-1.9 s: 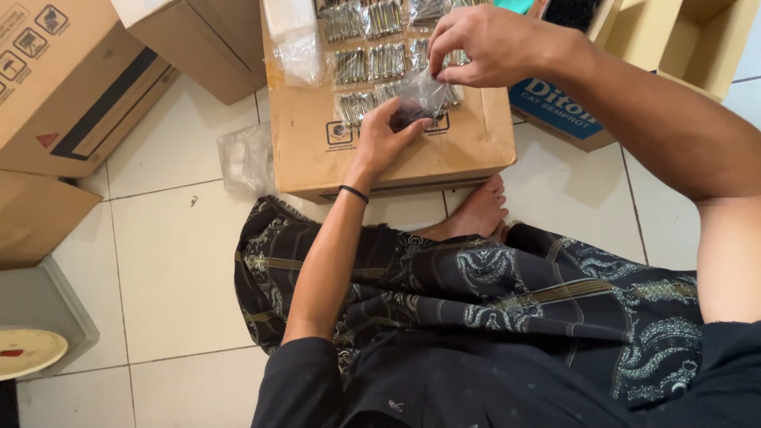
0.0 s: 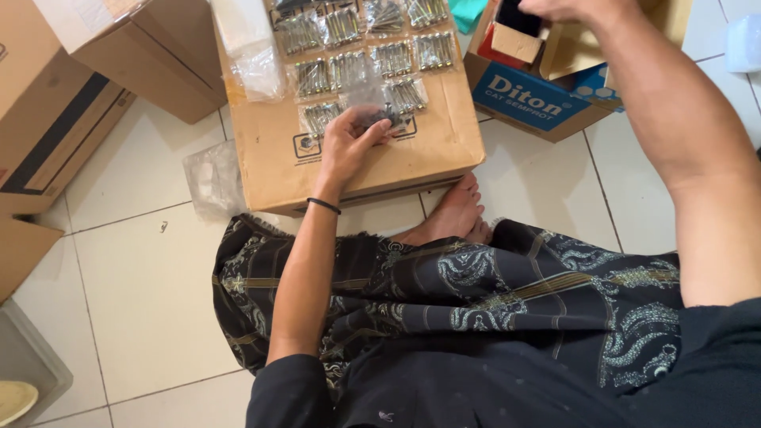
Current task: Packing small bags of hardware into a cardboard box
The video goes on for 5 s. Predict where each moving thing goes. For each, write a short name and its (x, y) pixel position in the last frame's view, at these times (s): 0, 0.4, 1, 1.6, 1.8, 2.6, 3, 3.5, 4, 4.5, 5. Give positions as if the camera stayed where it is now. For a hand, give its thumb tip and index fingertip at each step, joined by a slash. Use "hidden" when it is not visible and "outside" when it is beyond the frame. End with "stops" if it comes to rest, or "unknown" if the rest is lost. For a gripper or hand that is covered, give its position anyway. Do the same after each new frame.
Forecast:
left hand: (387, 123)/(381, 110) (390, 132)/(386, 112) (393, 132)/(389, 112) (392, 129)/(383, 113) (390, 132)/(386, 116) (397, 137)/(393, 120) (397, 143)/(394, 121) (398, 140)/(391, 116) (400, 136)/(391, 116) (394, 136)/(389, 119) (392, 135)/(387, 118)

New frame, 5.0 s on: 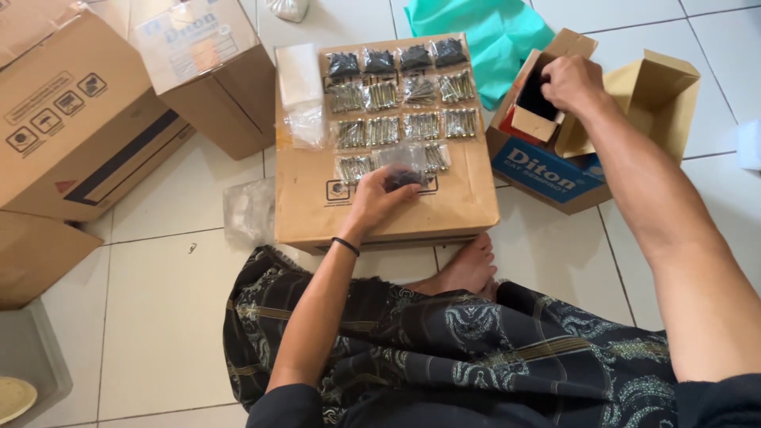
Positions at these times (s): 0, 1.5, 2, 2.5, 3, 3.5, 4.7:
small clear plastic bag of black screws: (402, 169) (411, 167) (418, 166) (416, 169) stops
right hand: (547, 87)/(544, 92) (424, 170)/(436, 166) (481, 88)/(491, 88) (570, 93)/(561, 87) (559, 100)/(562, 92) (562, 97)/(568, 91) (425, 177)/(434, 179)

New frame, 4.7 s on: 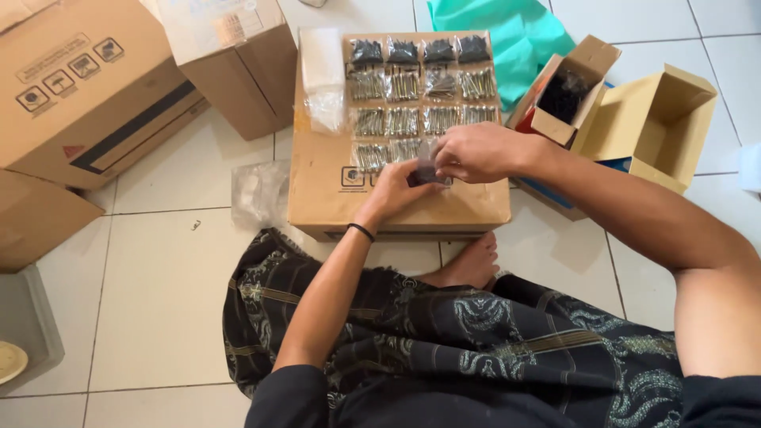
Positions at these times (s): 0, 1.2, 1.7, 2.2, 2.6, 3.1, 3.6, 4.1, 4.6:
right hand: (440, 173)/(448, 175) (568, 91)/(565, 80) (565, 93)/(560, 85) (576, 89)/(566, 81) (568, 88)/(568, 84) (596, 32)/(585, 49) (457, 108)/(444, 110) (441, 128)/(435, 125) (434, 139)/(433, 141)

